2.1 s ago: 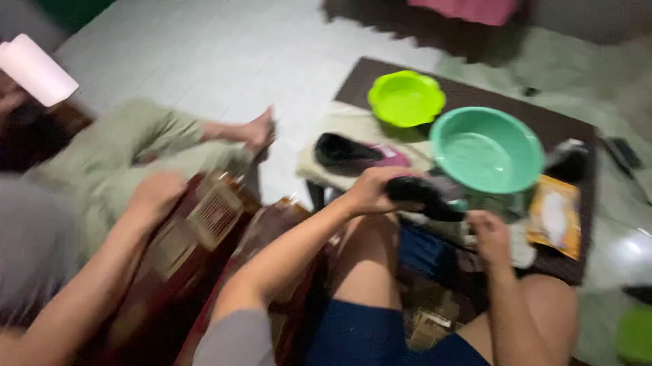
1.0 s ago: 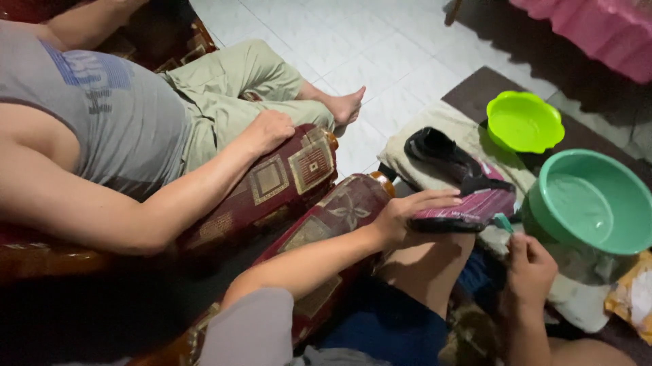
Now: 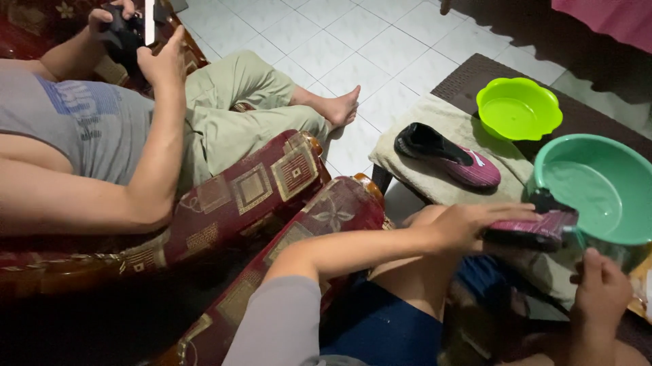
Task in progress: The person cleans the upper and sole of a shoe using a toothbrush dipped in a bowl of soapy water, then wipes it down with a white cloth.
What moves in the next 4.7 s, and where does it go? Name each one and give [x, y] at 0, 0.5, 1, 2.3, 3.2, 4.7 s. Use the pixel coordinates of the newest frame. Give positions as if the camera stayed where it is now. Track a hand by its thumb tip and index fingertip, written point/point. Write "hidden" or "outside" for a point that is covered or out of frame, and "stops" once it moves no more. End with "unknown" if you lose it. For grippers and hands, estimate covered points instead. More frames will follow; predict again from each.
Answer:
pink and black shoe: [532, 226] [520, 220] [522, 212] [517, 200] [495, 199] [498, 209]
teal toothbrush: [584, 247] [569, 261] [575, 260] [551, 252] [551, 248] [548, 254]
left hand: [507, 250]/[533, 214] [499, 246]/[520, 211] [507, 234]/[519, 198] [496, 218]/[500, 182] [495, 216]/[502, 182] [494, 229]/[503, 199]
right hand: [592, 248]/[578, 263] [580, 260]/[563, 269] [583, 266]/[565, 271] [566, 260]/[552, 262] [560, 254]/[545, 256] [557, 263]/[549, 264]

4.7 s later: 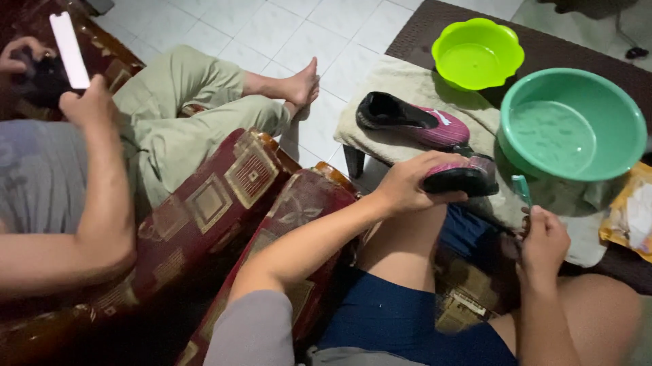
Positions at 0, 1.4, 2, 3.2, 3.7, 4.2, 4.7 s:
pink and black shoe: [464, 176] [477, 173] [469, 174] [456, 168] [456, 167] [465, 173] [471, 171]
teal toothbrush: [528, 201] [486, 190] [481, 194] [476, 194] [487, 173] [491, 184] [481, 186]
left hand: [462, 198]/[466, 164] [470, 185]/[471, 148] [459, 179]/[457, 144] [455, 172]/[447, 141] [450, 164]/[444, 140] [471, 185]/[462, 142] [471, 180]/[471, 140]
right hand: [537, 210]/[530, 211] [494, 187]/[488, 188] [489, 199]/[477, 206] [483, 195]/[475, 201] [494, 175]/[491, 180] [497, 187]/[486, 197] [488, 187]/[478, 194]

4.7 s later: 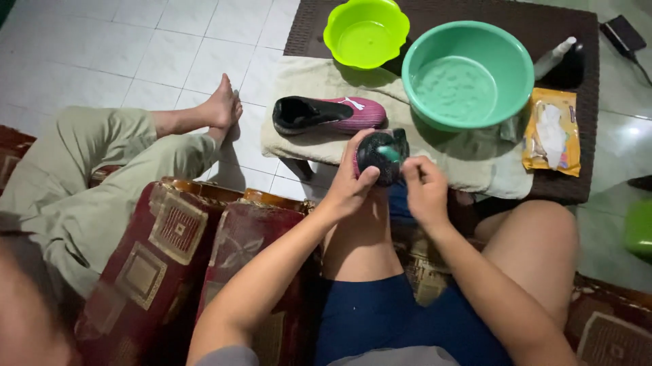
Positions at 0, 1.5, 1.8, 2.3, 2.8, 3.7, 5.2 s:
pink and black shoe: [381, 156] [378, 162] [373, 158] [380, 158] [380, 153] [359, 145] [370, 156]
teal toothbrush: [401, 162] [415, 158] [422, 155] [417, 161] [409, 170] [405, 154] [379, 152]
left hand: [380, 166]/[373, 125] [384, 180]/[378, 135] [368, 165]/[368, 130] [373, 160]/[373, 130] [358, 151]/[362, 121] [330, 134]/[337, 112] [334, 141]/[360, 124]
right hand: [407, 160]/[402, 169] [421, 159]/[419, 167] [426, 158]/[426, 163] [422, 160]/[419, 170] [410, 168]/[411, 172] [408, 155]/[406, 160] [383, 151]/[383, 155]

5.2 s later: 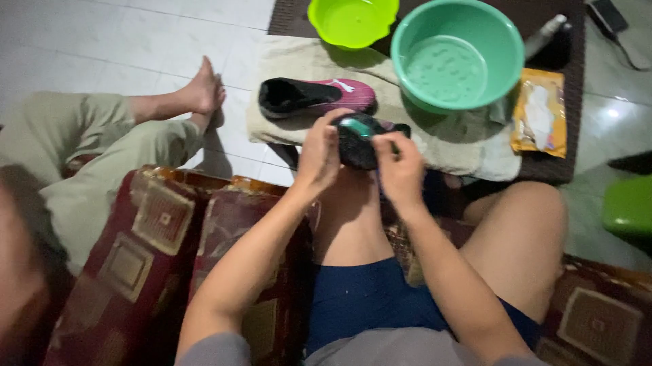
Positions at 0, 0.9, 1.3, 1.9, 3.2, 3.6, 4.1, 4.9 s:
pink and black shoe: [365, 140] [361, 144] [371, 147] [383, 147] [455, 301] outside outside outside
teal toothbrush: [373, 137] [408, 144] [404, 146] [383, 154] [443, 272] outside outside outside
left hand: [328, 125]/[354, 107] [346, 127]/[361, 112] [357, 135]/[365, 115] [352, 130]/[369, 116] [384, 356]/[418, 362] outside outside outside
right hand: [377, 135]/[377, 140] [415, 142]/[408, 162] [409, 147]/[405, 156] [386, 154]/[386, 156] [452, 272]/[448, 266] outside outside outside

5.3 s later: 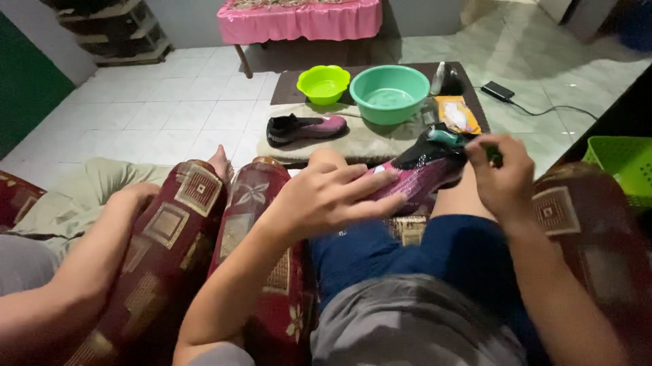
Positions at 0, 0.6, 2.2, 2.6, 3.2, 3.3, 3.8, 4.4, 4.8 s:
pink and black shoe: [420, 171] [361, 121] [336, 106] [341, 102] [336, 107] [333, 108] [335, 106] [338, 106] [340, 106]
teal toothbrush: [465, 144] [414, 107] hidden [412, 95] [370, 120] [374, 121] [356, 119] [358, 106] [352, 104]
left hand: [375, 197]/[400, 196] [352, 128]/[367, 120] [350, 108]/[328, 83] [343, 107]/[321, 80] [330, 119]/[316, 84] [326, 120]/[312, 86] [322, 115]/[315, 81] [326, 118]/[326, 84] [331, 117]/[330, 83]
right hand: [463, 155]/[468, 150] [423, 119]/[425, 108] unknown

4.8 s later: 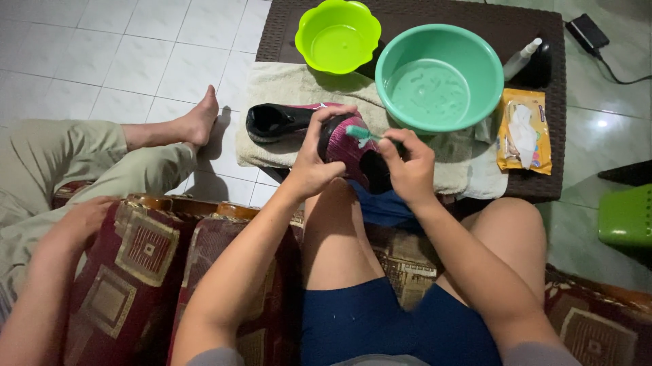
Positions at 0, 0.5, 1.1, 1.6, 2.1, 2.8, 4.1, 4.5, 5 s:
pink and black shoe: [357, 153] [362, 155] [361, 153] [330, 172] [351, 206] [348, 206] [353, 208] [361, 208] [343, 165]
teal toothbrush: [377, 139] [380, 138] [388, 138] [392, 140] [391, 162] [393, 167] [397, 242] [395, 220] [402, 172]
left hand: [340, 164]/[344, 110] [349, 172]/[356, 117] [355, 172]/[358, 114] [298, 140]/[292, 95] [319, 136]/[324, 125] [310, 136]/[325, 128] [330, 133]/[356, 133] [352, 135]/[352, 129] [316, 117]/[307, 102]
right hand: [381, 138]/[381, 138] [384, 139]/[386, 137] [391, 138]/[394, 135] [398, 139]/[400, 136] [399, 163]/[402, 157] [397, 171]/[398, 166] [393, 233]/[394, 223] [396, 214]/[398, 206] [408, 175]/[411, 168]

